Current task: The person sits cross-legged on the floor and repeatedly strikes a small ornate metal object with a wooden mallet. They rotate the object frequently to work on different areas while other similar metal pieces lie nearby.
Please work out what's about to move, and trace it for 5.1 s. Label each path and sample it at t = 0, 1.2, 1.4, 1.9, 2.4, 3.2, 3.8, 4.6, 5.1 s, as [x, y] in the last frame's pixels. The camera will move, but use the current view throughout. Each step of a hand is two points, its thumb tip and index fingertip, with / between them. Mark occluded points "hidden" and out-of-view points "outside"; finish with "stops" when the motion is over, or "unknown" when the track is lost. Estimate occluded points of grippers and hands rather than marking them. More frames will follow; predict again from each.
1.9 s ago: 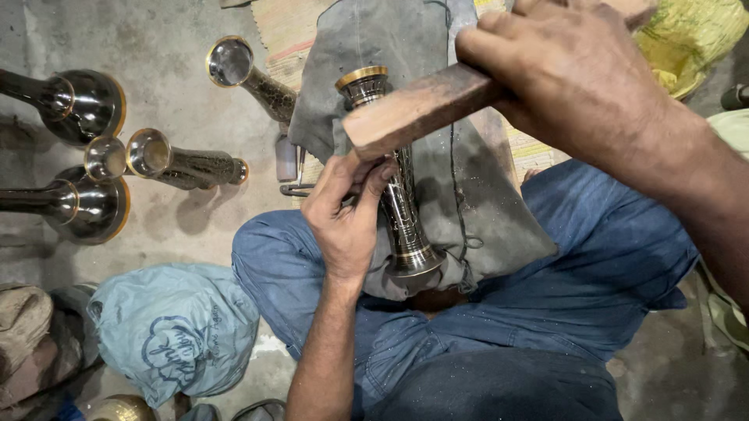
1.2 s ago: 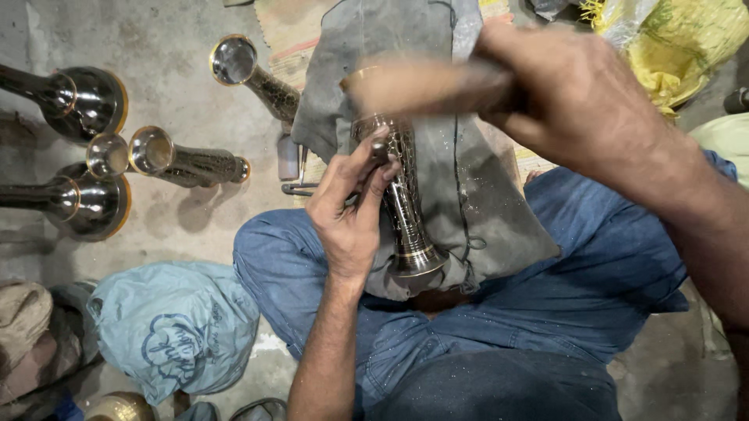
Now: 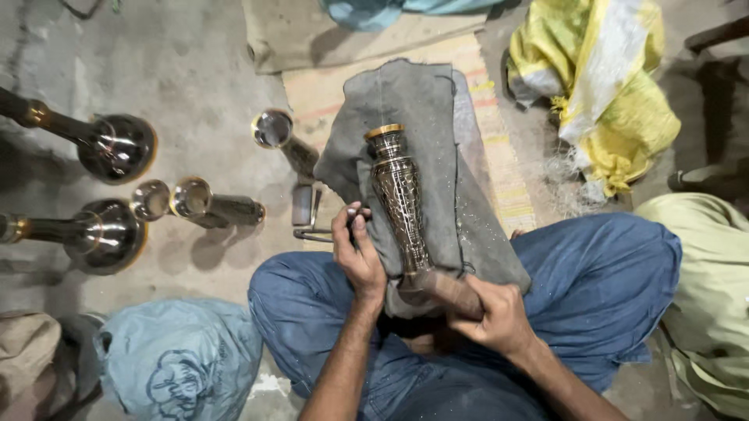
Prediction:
wooden mallet stick: [466, 299] [471, 155] [464, 149] [485, 166] [476, 178] [436, 124] [432, 124] [438, 110] [440, 122]
engraved black metal vase with gold rim: [401, 210] [408, 182] [412, 181] [425, 186] [423, 196] [410, 178] stops
small metal chisel: [355, 214] [380, 187] hidden hidden hidden hidden hidden [378, 168] [404, 168]
left hand: [355, 204]/[352, 189] [387, 185]/[378, 164] [397, 180]/[384, 164] [411, 180]/[402, 158] [408, 196]/[400, 173] [392, 194]/[385, 170] [387, 193]/[382, 173] [385, 171]/[383, 164] [414, 181]/[403, 157]
right hand: [437, 312]/[449, 259] [430, 178]/[461, 132] [425, 169]/[454, 111] [435, 186]/[464, 122] [426, 191]/[440, 128] [375, 140]/[410, 70] [387, 137]/[405, 86] [414, 138]/[423, 99] [405, 143]/[419, 101]

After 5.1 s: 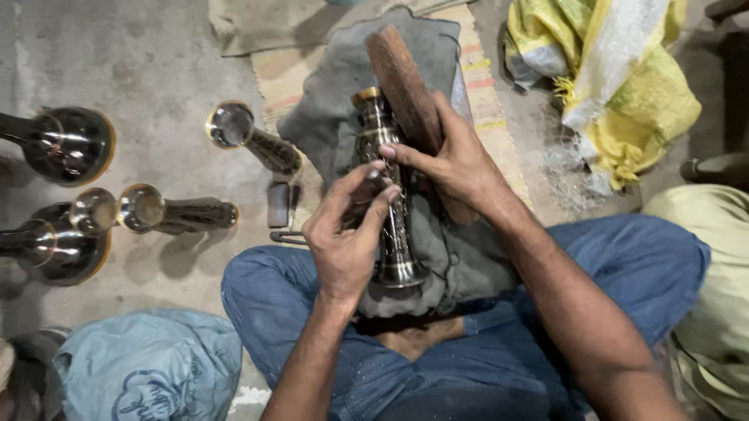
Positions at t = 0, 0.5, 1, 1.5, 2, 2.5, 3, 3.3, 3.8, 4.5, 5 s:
wooden mallet stick: [420, 120] [458, 133] [498, 128] [533, 133] [516, 131] [488, 114] [486, 123] [489, 128] [478, 126] [470, 104] [469, 98]
left hand: [390, 194]/[375, 166] [389, 197]/[364, 171] [403, 199]/[393, 182] [403, 192]/[391, 166] [388, 193]/[371, 164] [394, 199]/[371, 182] [396, 198]/[374, 177] [386, 198]/[369, 179] [392, 197]/[372, 179] [391, 196]/[366, 170] [390, 199]/[369, 176]
right hand: [375, 150]/[394, 92] [452, 158]/[455, 108] [478, 142]/[475, 99] [505, 136]/[522, 116] [501, 146]/[515, 111] [468, 131]/[472, 89] [479, 136]/[483, 102] [479, 121]/[479, 103] [466, 130]/[467, 102] [462, 125]/[473, 107] [467, 131]/[474, 107]

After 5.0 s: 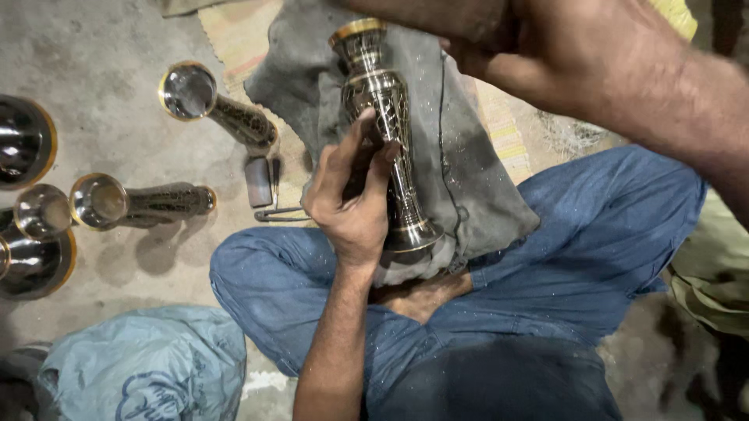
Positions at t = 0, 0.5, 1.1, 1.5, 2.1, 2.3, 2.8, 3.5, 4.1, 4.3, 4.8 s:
wooden mallet stick: [480, 14] [466, 7] [468, 8] [490, 51] [473, 20] [469, 38] [462, 27] [424, 36] [436, 49] [485, 36] [533, 42]
engraved black metal vase with gold rim: [386, 138] [386, 138] [386, 138] [386, 138] [386, 138] [386, 138] [386, 138] [390, 139] [400, 133] [409, 128] [409, 128]
small metal chisel: [371, 133] [370, 133] [370, 130] [370, 131] [371, 133] [370, 133] [371, 135] [339, 144] [400, 117] [402, 121] [402, 125]
left hand: [393, 152]/[367, 127] [391, 150]/[358, 118] [391, 151]/[362, 124] [389, 150]/[362, 122] [390, 151]/[365, 124] [389, 153]/[366, 128] [389, 153]/[372, 136] [361, 154]/[333, 128] [417, 142]/[399, 109] [416, 144]/[395, 114] [413, 147]/[395, 117]
right hand: [479, 57]/[486, 26] [478, 42]/[488, 24] [474, 40]/[489, 24] [467, 45]/[483, 26] [462, 64]/[468, 22] [471, 68]/[476, 26] [475, 60]/[493, 29] [397, 91]/outside [413, 96]/[413, 14] [477, 73]/[474, 5] [501, 64]/[514, 17]

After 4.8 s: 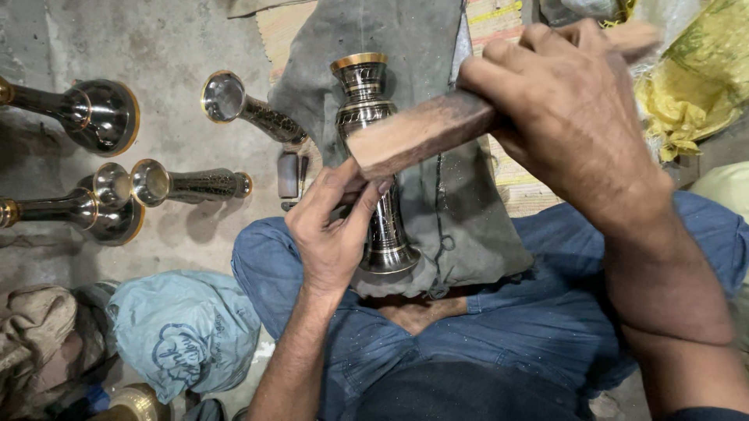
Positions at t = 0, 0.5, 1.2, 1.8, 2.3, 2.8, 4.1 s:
wooden mallet stick: [497, 99] [481, 96] [478, 98] [474, 110] [468, 100] [472, 101] [460, 113]
right hand: [467, 115]/[474, 76] [462, 120]/[467, 87] [452, 114]/[469, 78] [457, 130]/[459, 83] [465, 126]/[469, 86] [458, 121]/[458, 83] [449, 133]/[454, 90]

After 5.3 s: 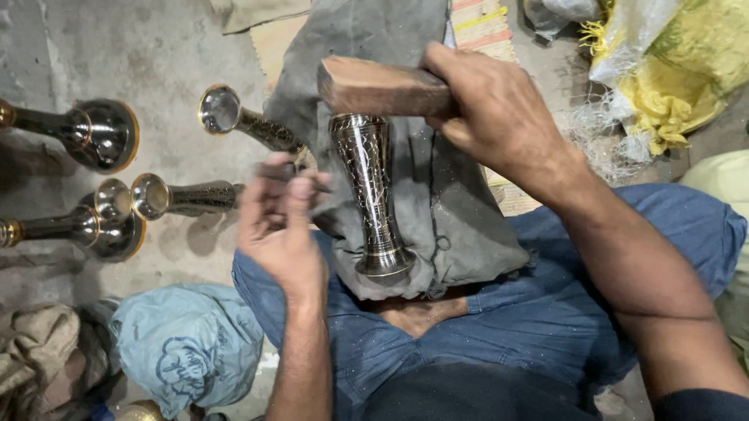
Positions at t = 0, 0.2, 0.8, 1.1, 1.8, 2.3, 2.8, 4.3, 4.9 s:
wooden mallet stick: [433, 94] [428, 89] [477, 76] [484, 67] [480, 87] [466, 90] [483, 89] [476, 92] [470, 79]
small metal chisel: [298, 175] [312, 165] [353, 150] [361, 146] [361, 147] [361, 147] hidden hidden [363, 142]
left hand: [308, 180]/[286, 159] [329, 169]/[305, 144] [367, 165]/[348, 141] stops
right hand: [433, 112]/[434, 73] [436, 112]/[435, 72] [465, 83]/[456, 46] [478, 79]/[482, 53] [453, 99]/[471, 59] [460, 105]/[473, 61] [457, 104]/[470, 63] [460, 100]/[467, 58] [454, 93]/[471, 70]

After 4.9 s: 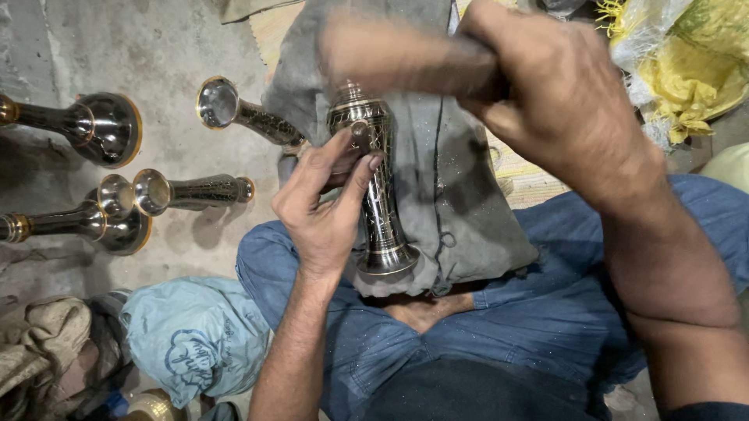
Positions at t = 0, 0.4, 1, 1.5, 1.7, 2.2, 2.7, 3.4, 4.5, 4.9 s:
wooden mallet stick: [474, 68] [473, 72] [472, 55] [472, 83] [465, 87] [464, 62] [485, 38] [483, 31] [469, 68] [427, 65]
left hand: [369, 161]/[348, 133] [371, 159]/[351, 135] [373, 160]/[352, 130] [371, 162]/[356, 142] [367, 163]/[354, 142] [373, 154]/[355, 132] [369, 150]/[352, 122] [380, 149]/[362, 123] [378, 151]/[362, 136] [371, 157]/[351, 123]
right hand: [457, 83]/[475, 57] [450, 85]/[461, 46] [452, 97]/[463, 50] [457, 92]/[462, 58] [453, 101]/[450, 60] [455, 77]/[461, 41] [484, 39]/[494, 15] [456, 67]/[467, 24] [453, 84]/[462, 41] [407, 107]/[411, 39]

